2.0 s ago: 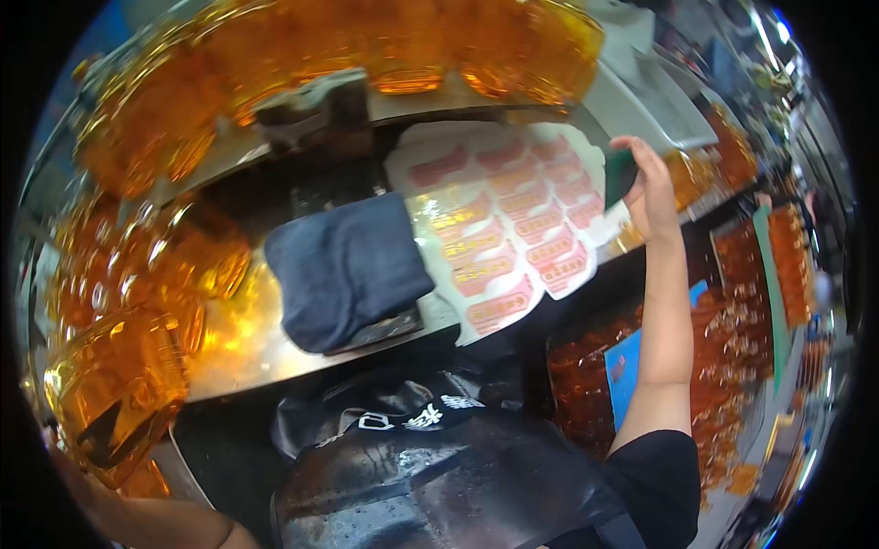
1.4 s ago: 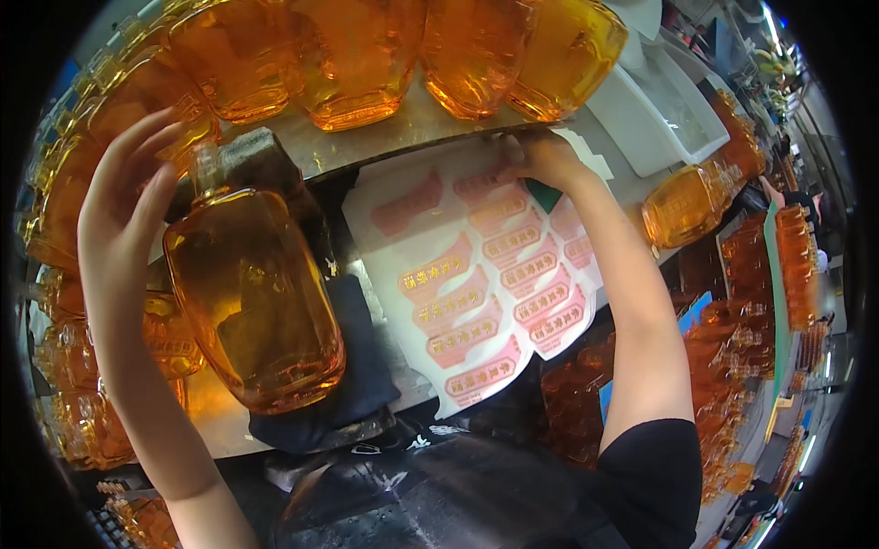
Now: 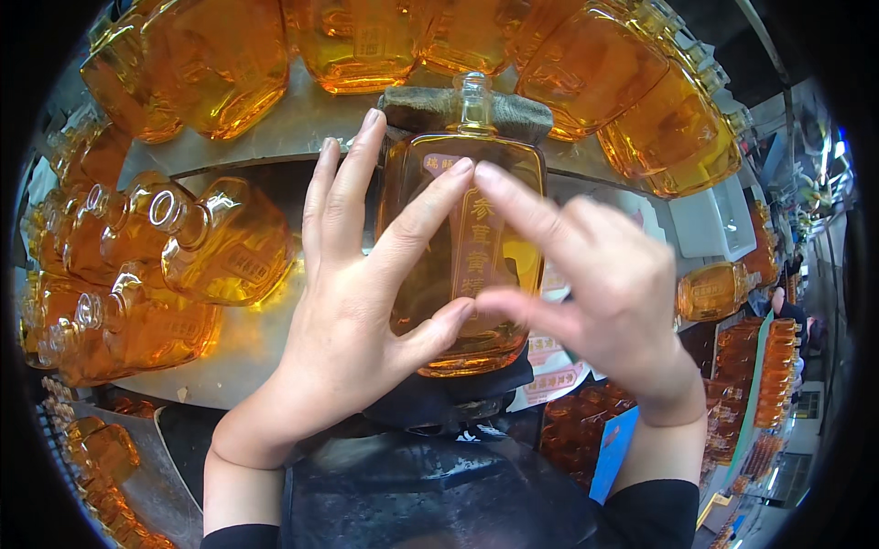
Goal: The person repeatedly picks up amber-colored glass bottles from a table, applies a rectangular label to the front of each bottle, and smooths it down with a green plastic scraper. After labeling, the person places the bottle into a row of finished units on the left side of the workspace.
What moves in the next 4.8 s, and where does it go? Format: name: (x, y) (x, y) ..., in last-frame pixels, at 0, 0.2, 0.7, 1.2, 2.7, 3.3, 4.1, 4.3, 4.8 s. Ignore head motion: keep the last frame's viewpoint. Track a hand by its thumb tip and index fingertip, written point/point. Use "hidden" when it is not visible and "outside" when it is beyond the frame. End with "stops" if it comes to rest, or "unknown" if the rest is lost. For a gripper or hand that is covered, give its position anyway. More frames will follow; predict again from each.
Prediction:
green plastic scraper: (579, 319) (573, 352) (580, 346) (579, 346) (590, 338) (469, 68) (395, 311) (375, 383) (618, 350)
left hand: (442, 301)/(451, 179) (445, 294)/(455, 162) (465, 295)/(456, 159) (457, 299)/(458, 162) (472, 298)/(461, 153) (502, 351)/(417, 127) (362, 292)/(342, 171) (318, 264)/(321, 164) (504, 99)/(477, 70)
right hand: (497, 280)/(499, 171) (491, 314)/(489, 186) (498, 306)/(492, 178) (496, 307)/(485, 183) (506, 307)/(496, 167) (519, 132)/(508, 87) (493, 112)/(477, 82) (472, 306)/(452, 301) (608, 357)/(625, 344)

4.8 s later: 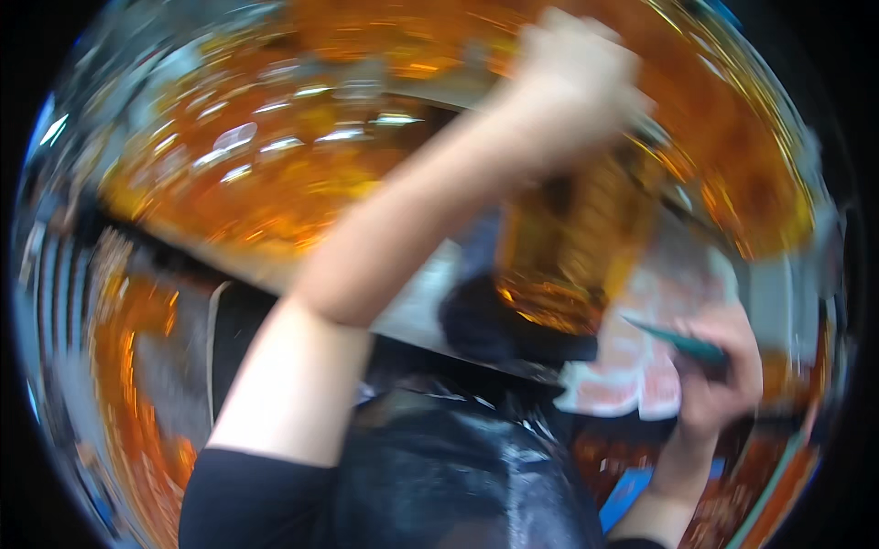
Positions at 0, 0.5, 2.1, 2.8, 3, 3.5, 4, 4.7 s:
green plastic scraper: (680, 343) (710, 248) (716, 360) (721, 312) (724, 319) (664, 293) (640, 321) (646, 319)
amber glass bottle: (577, 233) (135, 333) hidden hidden hidden hidden hidden hidden
amber glass bottle: hidden hidden (377, 286) (577, 212) (570, 216) (591, 214) stops
pink label with gold lettering: (604, 220) (141, 351) hidden hidden hidden hidden hidden hidden
pink label with gold lettering: hidden hidden (704, 275) (721, 291) (706, 285) (587, 246) (588, 224) (588, 213)
left hand: (638, 120)/(622, 96) (87, 327)/(94, 325) (184, 70)/outside (535, 206)/(521, 110) (556, 205)/(526, 147) (554, 224)/(565, 155) (551, 247)/(594, 144) (574, 262)/(595, 146)
right hand: (670, 352)/(688, 336) (717, 252)/(718, 229) (735, 316)/(731, 311) (735, 287)/(736, 290) (743, 283)/(741, 291) (620, 201)/(625, 209) (585, 278)/(610, 174) (590, 282)/(613, 171)

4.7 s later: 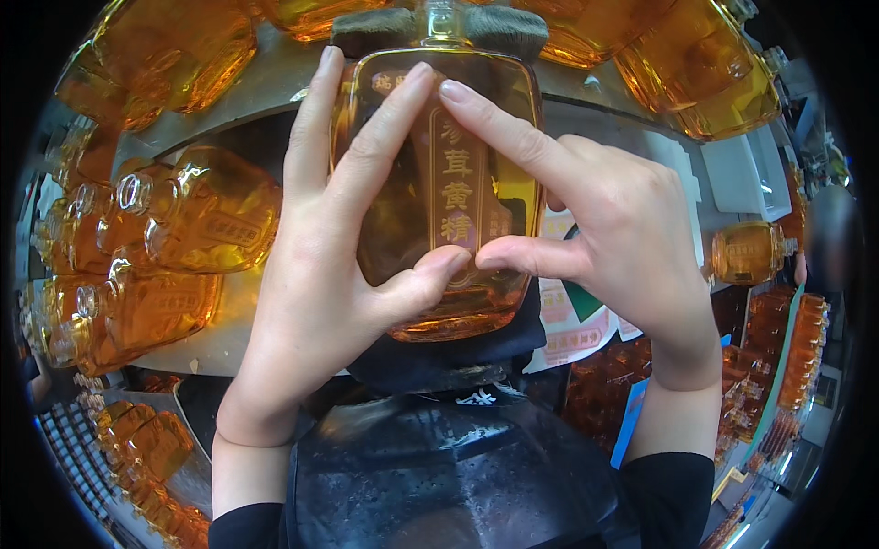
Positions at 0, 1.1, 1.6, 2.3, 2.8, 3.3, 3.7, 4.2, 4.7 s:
green plastic scraper: (582, 301) (589, 307) (679, 179) (597, 178) (386, 66) (496, 389) (551, 288) (559, 280) (379, 122)
amber glass bottle: (442, 189) (438, 189) (457, 197) (446, 187) (432, 201) (444, 199) (444, 181) (436, 190) (405, 197)
pink label with gold lettering: (456, 172) (455, 183) (461, 190) stops
left hand: (456, 255)/(419, 84) (459, 259)/(415, 83) (431, 250)/(397, 72) (482, 273)/(420, 85) (484, 305)/(320, 62) (372, 187)/(343, 60) (413, 83)/(376, 55) (384, 83)/(373, 64) (230, 148)/(257, 97)
right hand: (492, 266)/(465, 103) (495, 274)/(467, 104) (697, 72)/(622, 47) (599, 210)/(608, 128) (482, 91)/(434, 63) (550, 366)/(534, 361) (499, 239)/(471, 120) (496, 233)/(458, 109) (449, 153)/(416, 134)

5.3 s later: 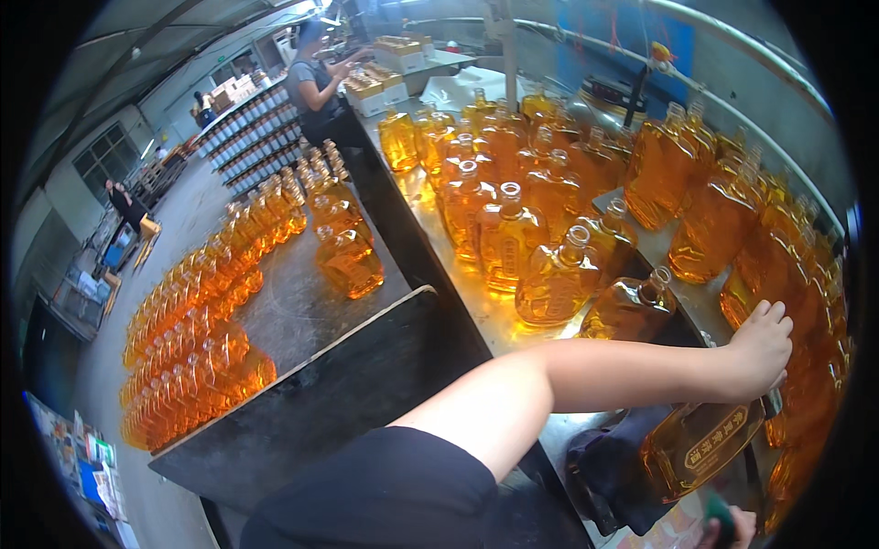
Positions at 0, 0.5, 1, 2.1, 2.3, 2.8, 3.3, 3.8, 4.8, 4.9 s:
green plastic scraper: (720, 522) (748, 490) (761, 430) (766, 417) (768, 424) (683, 543) outside outside (731, 498) (726, 494)
amber glass bottle: (703, 439) (429, 371) (277, 208) hidden hidden hidden hidden hidden hidden hidden
amber glass bottle: hidden hidden hidden (244, 273) (251, 275) (275, 260) (696, 458) (684, 418) (705, 424) (710, 428)
pink label with gold lettering: hidden hidden hidden hidden hidden hidden outside outside (706, 455) (704, 449)
left hand: (778, 382)/(769, 358) (400, 274)/(410, 267) (267, 179)/(260, 184) (225, 243)/(219, 243) (243, 243)/(236, 244) (249, 222)/(240, 195) (695, 397)/(717, 319) (705, 369)/(701, 365) (622, 477)/(703, 380) (635, 476)/(709, 384)
right hand: (708, 513)/(725, 507) (748, 487)/(759, 483) (758, 423)/(766, 420) (765, 401)/(772, 395) (764, 415)/(773, 410) (739, 488)/(711, 470) (603, 532)/(649, 479) unknown

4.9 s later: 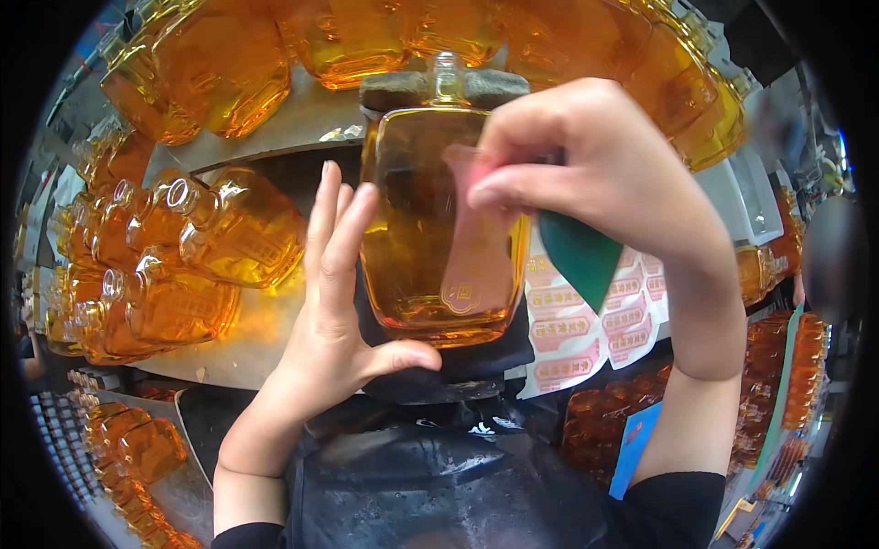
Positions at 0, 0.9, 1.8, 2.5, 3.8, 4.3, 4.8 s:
green plastic scraper: (581, 258) (554, 310) (553, 302) (558, 304) (492, 353) (381, 361) (659, 294)
amber glass bottle: (445, 222) (441, 219) (441, 214) (440, 216) (432, 215) (432, 215) (481, 261)
pink label with gold lettering: (478, 236) (453, 212) (458, 219) (457, 215) (450, 207) (450, 207) (213, 466)
left hand: (441, 347)/(374, 191) (443, 264)/(431, 133) (453, 277)/(442, 142) (455, 275)/(417, 125) (347, 223)/(336, 133) (296, 199)/(326, 131) (494, 103)/(460, 72)
right hand: (499, 194)/(510, 184) (480, 274)/(463, 149) (479, 280)/(467, 160) (485, 291)/(486, 134) (530, 328)/(509, 332) (436, 313)/(409, 312) (649, 311)/(663, 273)

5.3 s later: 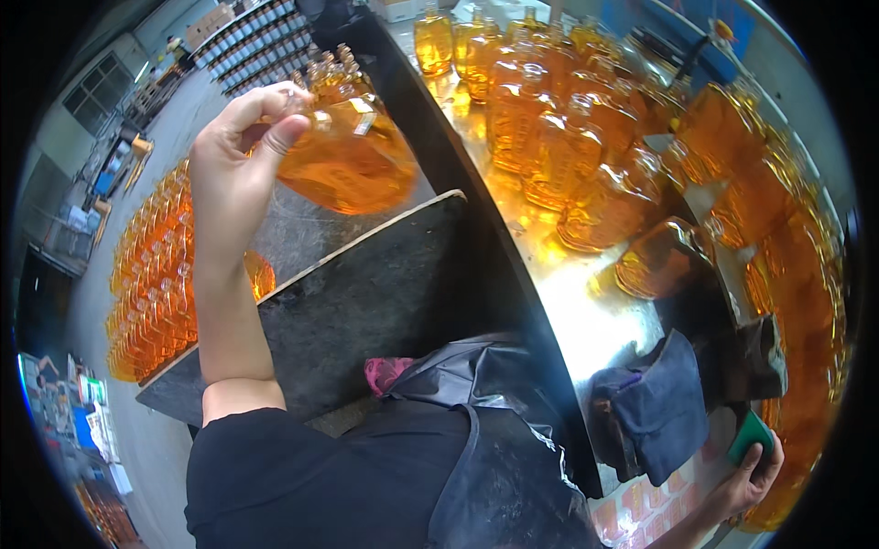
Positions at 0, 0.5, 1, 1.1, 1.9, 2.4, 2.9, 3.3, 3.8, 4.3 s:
green plastic scraper: (751, 438) (767, 364) (755, 351) (751, 370) (639, 512) outside outside (736, 519) (736, 439) (713, 462)
amber glass bottle: (346, 158) (318, 210) (308, 212) (308, 212) hidden hidden hidden hidden hidden hidden
amber glass bottle: hidden (228, 272) (235, 279) (221, 261) (706, 388) (688, 360) (712, 386) (708, 386) (709, 390) (715, 389)
pink label with gold lettering: hidden hidden hidden hidden hidden (661, 544) outside (723, 480) (713, 396) (716, 394)
left hand: (306, 123)/(298, 122) (306, 189)/(297, 183) (223, 241)/(210, 250) (224, 223)/(207, 235) (747, 385)/(757, 319) (726, 313)/(716, 311) (736, 355)/(752, 304) (643, 428)/(734, 344) (692, 402)/(743, 370) (702, 406)/(758, 357)
right hand: (760, 445)/(769, 430) (780, 363)/(784, 351) (771, 352)/(777, 335) (766, 376)/(773, 358) (677, 459)/(686, 426) outside outside (754, 473)/(754, 475) (740, 403)/(770, 381) (697, 428)/(750, 379)

